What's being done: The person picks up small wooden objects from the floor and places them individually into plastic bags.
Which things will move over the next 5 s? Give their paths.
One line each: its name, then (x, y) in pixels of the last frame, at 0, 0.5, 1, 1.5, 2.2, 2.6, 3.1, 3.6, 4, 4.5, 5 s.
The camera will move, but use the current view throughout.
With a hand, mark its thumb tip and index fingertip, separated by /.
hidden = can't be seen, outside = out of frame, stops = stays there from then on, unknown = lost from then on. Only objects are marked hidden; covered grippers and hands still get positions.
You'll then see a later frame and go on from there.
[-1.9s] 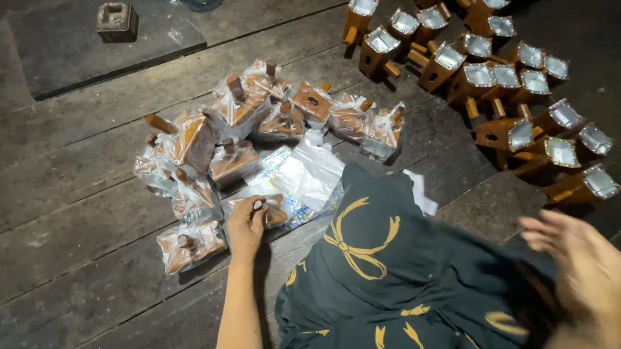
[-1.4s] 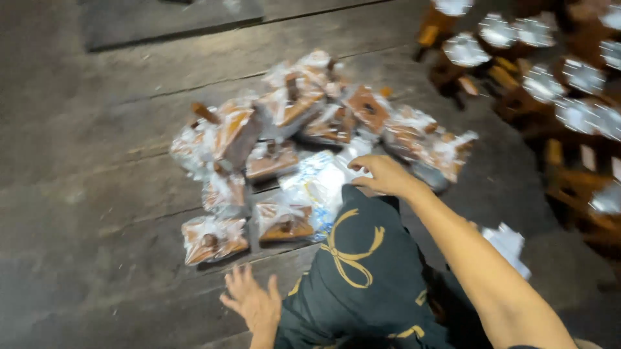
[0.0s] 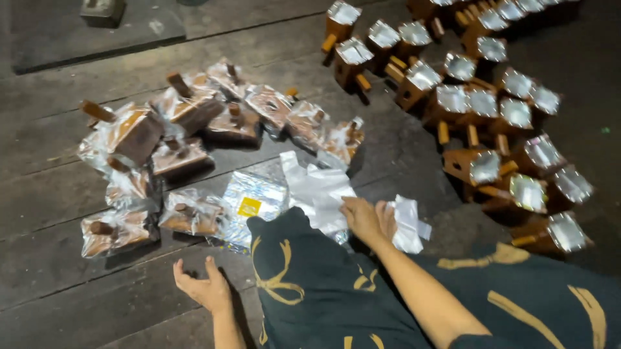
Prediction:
wooden burner with silver-rimmed metal top: (555, 236) (555, 236) (555, 236) (555, 236) (555, 236) (555, 236) (555, 236) (555, 236) (555, 236) (560, 244) (568, 243)
clear plastic bag: (320, 194) (358, 208) (501, 218) (452, 223) (451, 209) (437, 226) (431, 213) (431, 228) (474, 167) (440, 218) (462, 230)
left hand: (206, 259)/(178, 263) (373, 251)/(341, 203) (401, 233)/(408, 221) (390, 210)/(396, 223) (423, 230)/(421, 234) (418, 238)/(408, 235) (386, 200)/(392, 196) (397, 212)/(401, 200) (467, 211)/(450, 195) (412, 229)/(413, 219) (441, 212)/(436, 208)
right hand: (341, 208)/(341, 209) (385, 219)/(385, 226) (600, 200)/(582, 201) (513, 205)/(504, 196) (445, 231)/(444, 223) (438, 230)/(438, 237) (475, 235)/(480, 223) (462, 220)/(451, 210) (518, 212)/(504, 203) (514, 237)/(539, 269) (540, 260)/(542, 268)

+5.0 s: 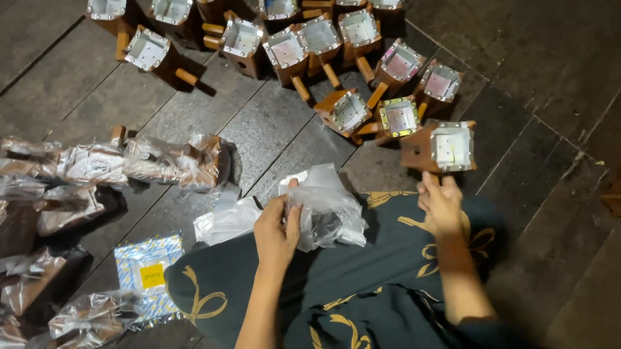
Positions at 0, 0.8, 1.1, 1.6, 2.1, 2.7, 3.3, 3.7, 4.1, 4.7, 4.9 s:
wooden burner with silver-rimmed metal top: (441, 147) (343, 237) (341, 230) (328, 240) (329, 233) (301, 232) (276, 208) (253, 217) (252, 212) stops
clear plastic bag: (325, 211) (300, 196) (296, 197) (289, 213) (281, 215) (266, 213) (261, 209) (252, 216) (258, 211) stops
left hand: (297, 206)/(294, 201) (293, 214)/(302, 206) (264, 220)/(269, 200) (289, 233)/(271, 212) (257, 226)/(255, 213) (264, 236)/(265, 226) (253, 248)/(257, 240) (232, 234)/(242, 232) (236, 234)/(237, 232) (229, 233)/(230, 236) (230, 222)/(235, 221)
right hand: (427, 172)/(433, 177) (359, 248)/(347, 211) (359, 245)/(347, 204) (342, 249)/(331, 211) (343, 247)/(334, 217) (323, 243)/(319, 209) (300, 216)/(313, 183) (276, 209)/(280, 189) (275, 221)/(285, 186) (282, 174)/(274, 175) (286, 177)/(285, 179)

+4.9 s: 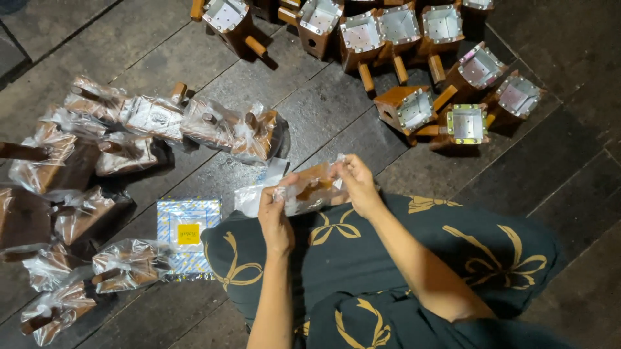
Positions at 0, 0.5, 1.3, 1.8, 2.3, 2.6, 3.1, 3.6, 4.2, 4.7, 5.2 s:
left hand: (281, 196)/(285, 196) (293, 176)/(288, 163) (295, 178)/(283, 163) (282, 180)/(269, 159) (293, 176)/(294, 169) (292, 174)/(295, 174) (264, 187)/(266, 188) (270, 179)/(278, 182) (293, 164)/(293, 166) (299, 177)/(289, 159) (288, 173)/(284, 159)
right hand: (339, 163)/(336, 164) (306, 158)/(305, 155) (306, 165)/(302, 170) (316, 175)/(301, 179) (309, 177)/(298, 171) (310, 177)/(297, 171) (331, 177)/(325, 175) (328, 171)/(324, 167) (298, 162)/(295, 159) (303, 161)/(300, 149) (310, 172)/(302, 175)

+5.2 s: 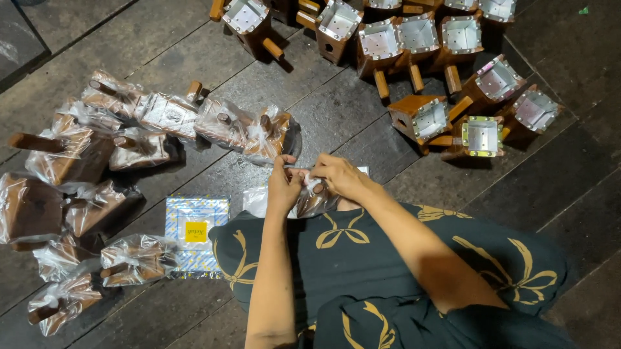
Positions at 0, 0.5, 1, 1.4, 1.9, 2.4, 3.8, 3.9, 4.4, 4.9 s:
wooden burner with silver-rimmed metal top: (314, 196) (314, 196) (313, 195) (315, 193) (331, 187) (183, 249) (163, 327) stops
clear plastic bag: (312, 191) (312, 191) (311, 190) (313, 187) (336, 178) (185, 243) (163, 323) stops
clear plastic bag: hidden hidden hidden hidden hidden hidden (325, 204) (327, 212) (311, 219) (337, 204)
flat translucent plastic bag: hidden hidden hidden hidden hidden hidden hidden hidden (363, 180) (390, 183)
left hand: (299, 176)/(295, 162) (303, 177)/(302, 161) (306, 179)/(300, 159) (301, 177)/(295, 166) (316, 196)/(322, 185) (175, 300)/(160, 267) (322, 219)/(318, 211) (330, 217)/(325, 213) (279, 232)/(276, 233) (330, 247)/(319, 209)
right hand: (321, 177)/(313, 179) (326, 177)/(311, 174) (326, 176)/(313, 176) (324, 173)/(318, 165) (349, 177)/(352, 158) (343, 173)/(340, 163) (338, 211)/(340, 217) (339, 220)/(338, 227) (401, 171)/(393, 171) (353, 239)/(349, 231)

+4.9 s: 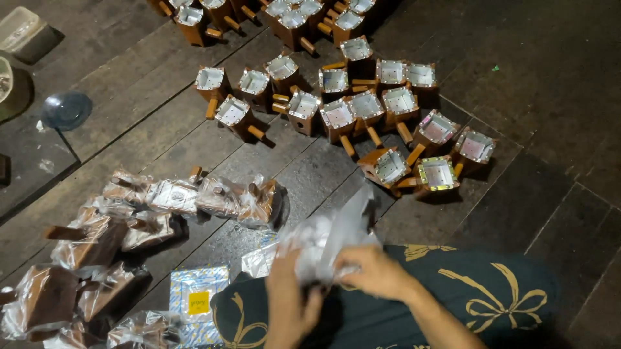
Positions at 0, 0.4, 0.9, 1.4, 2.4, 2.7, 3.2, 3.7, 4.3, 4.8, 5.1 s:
clear plastic bag: (320, 247) (350, 265) (346, 257) (348, 269) (377, 293) (385, 245) (368, 245) (366, 242) (348, 230) (323, 240) (313, 236)
flat translucent plastic bag: (351, 218) (340, 210) (342, 209) (342, 210) (355, 193) stops
left hand: (318, 286)/(303, 252) (330, 270)/(329, 247) (339, 262)/(334, 244) (353, 278)/(331, 243) (341, 274)/(352, 254) (371, 301)/(357, 236) (325, 282)/(309, 257) (323, 269)/(317, 246) (329, 245)/(314, 253) (271, 255)/(263, 250) (293, 246)/(295, 243)
right hand: (341, 280)/(337, 272) (366, 237)/(355, 224) (342, 261)/(354, 260) (339, 272)/(342, 265) (441, 303)/(445, 324) (395, 228)/(390, 219) (412, 209)/(408, 201) (416, 198)/(413, 200) (329, 264)/(330, 253) (374, 228)/(378, 231) (339, 241)/(340, 229)

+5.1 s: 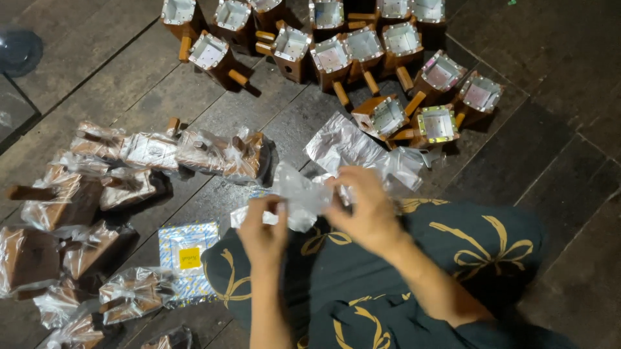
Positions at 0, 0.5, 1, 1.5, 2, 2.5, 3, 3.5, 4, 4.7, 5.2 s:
wooden burner with yellow-green rim: (435, 127) (435, 127) (433, 129) (420, 149) (409, 221) (350, 249) (357, 221) (311, 219) (280, 225) (278, 211) (283, 210)
clear plastic bag: (301, 194) (310, 212) (335, 215) (339, 203) (327, 180) (336, 174) (328, 175) (309, 199) (281, 223) (314, 242) (294, 223)
left hand: (280, 204)/(282, 201) (276, 234)/(277, 218) (302, 247)/(310, 234) (302, 232)/(304, 222) (316, 195)/(316, 196) (319, 223)/(327, 213) (294, 224)/(299, 220) (303, 252)/(308, 255) (286, 246)/(288, 250) (246, 213)/(254, 211) (246, 221)/(231, 212)
right hand: (328, 198)/(330, 186) (356, 192)/(362, 185) (398, 138)/(399, 138) (397, 179)/(399, 173) (408, 233)/(423, 214) (369, 244)/(361, 206) (371, 239)/(369, 198) (345, 226)/(350, 189) (314, 232)/(302, 190) (326, 217)/(314, 194) (316, 213)/(310, 190)

